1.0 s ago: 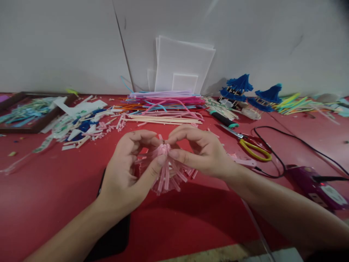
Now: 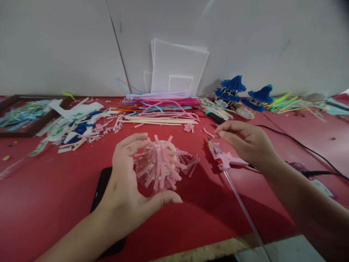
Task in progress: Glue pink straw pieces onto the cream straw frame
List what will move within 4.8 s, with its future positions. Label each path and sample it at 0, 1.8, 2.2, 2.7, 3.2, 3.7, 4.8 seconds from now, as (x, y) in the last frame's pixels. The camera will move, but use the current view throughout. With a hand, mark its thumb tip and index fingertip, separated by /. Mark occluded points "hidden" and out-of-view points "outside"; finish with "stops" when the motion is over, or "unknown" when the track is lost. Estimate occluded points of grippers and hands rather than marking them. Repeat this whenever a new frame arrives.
pink and cream straw pavilion: (161, 164) (155, 166) (156, 168) (156, 169) (155, 169) (156, 168) (158, 171)
pink hot glue gun: (222, 158) (220, 172) (221, 184) (218, 187) (224, 182) (227, 193) (230, 184)
left hand: (180, 191)/(152, 143) (141, 169)/(133, 150) (144, 174)/(135, 155) (147, 176)/(133, 148) (147, 176)/(136, 150) (147, 179)/(135, 151) (145, 179)/(133, 151)
right hand: (218, 132)/(216, 136) (206, 176)/(199, 166) (210, 174)/(205, 170) (214, 175)/(207, 174) (213, 172)/(209, 170) (221, 174)/(213, 176) (225, 169)/(214, 163)

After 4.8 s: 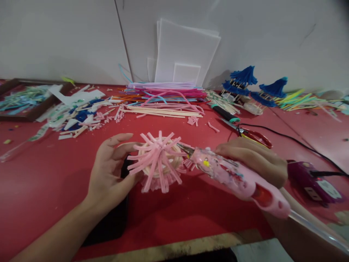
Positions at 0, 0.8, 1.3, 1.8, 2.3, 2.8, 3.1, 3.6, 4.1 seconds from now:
pink hot glue gun: (236, 178) (230, 163) (227, 154) stops
short pink straw piece: hidden (195, 156) (201, 140) (239, 67) (215, 121) (195, 128) (201, 128) (179, 165) (172, 158)
right hand: (231, 163)/(219, 156) (208, 156)/(201, 154) (203, 145)/(198, 147) (206, 76)/(210, 85) (193, 140)/(205, 136) (205, 141)/(206, 141) (218, 142)/(228, 140) (192, 174)/(192, 188) (188, 171)/(189, 185)

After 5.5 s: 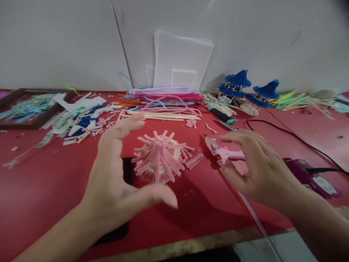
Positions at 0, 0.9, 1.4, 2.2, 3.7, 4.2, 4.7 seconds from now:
pink hot glue gun: (221, 154) hidden hidden (218, 171) (226, 178) (224, 182) (224, 182)
left hand: (176, 189)/(146, 124) (148, 158)/(141, 130) (151, 162)/(140, 138) (151, 164)/(141, 140) unknown

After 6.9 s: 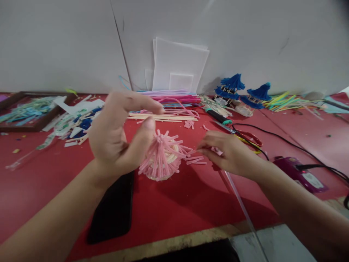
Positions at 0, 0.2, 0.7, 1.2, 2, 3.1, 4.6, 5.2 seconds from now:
short pink straw piece: (194, 151) (202, 137) (187, 133) (182, 155) (187, 142) (171, 149) (173, 151) (176, 154)
left hand: (151, 118)/(163, 108) (189, 144)/(193, 127) (181, 136)/(182, 142) (170, 142)/(180, 156) (113, 114)/(107, 117) (161, 145)/(162, 131) (168, 142)/(167, 130) (168, 145)/(168, 129)
right hand: (200, 148)/(199, 152) (209, 134)/(209, 140) (190, 129)/(188, 134) (191, 170)/(189, 163) (197, 152)/(199, 156) (178, 162)/(177, 164) (179, 159)/(183, 171) (177, 159)/(181, 169)

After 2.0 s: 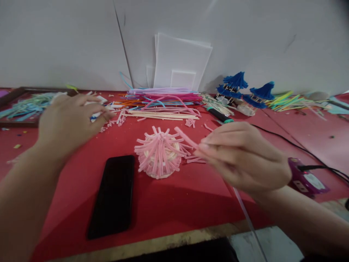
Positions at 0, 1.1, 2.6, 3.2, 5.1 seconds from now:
pink hot glue gun: (236, 157) (236, 157) (236, 157) (236, 157) (226, 180)
short pink straw piece: (188, 140) (172, 148) (174, 149) (177, 152) hidden
left hand: (113, 110)/(108, 114) (161, 143)/(163, 128) (169, 140)/(168, 127) (169, 142)/(169, 127) (141, 130)/(151, 136)
right hand: (198, 150)/(200, 155) (178, 160)/(177, 162) (179, 157)/(184, 169) (178, 157)/(181, 168) (219, 168)/(211, 163)

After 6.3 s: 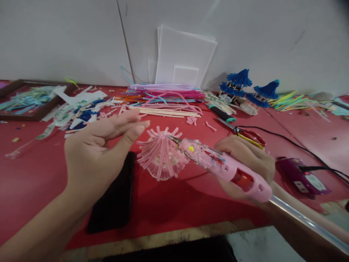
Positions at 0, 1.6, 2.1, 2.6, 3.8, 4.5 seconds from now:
pink hot glue gun: (222, 166) (237, 144) stops
short pink straw piece: hidden (201, 111) (194, 101) (243, 114) (180, 158) (176, 152)
right hand: (219, 155)/(216, 159) (203, 112)/(193, 111) (188, 102)/(191, 103) (209, 125)/(224, 138) (187, 160)/(190, 170) (184, 165)/(182, 168)

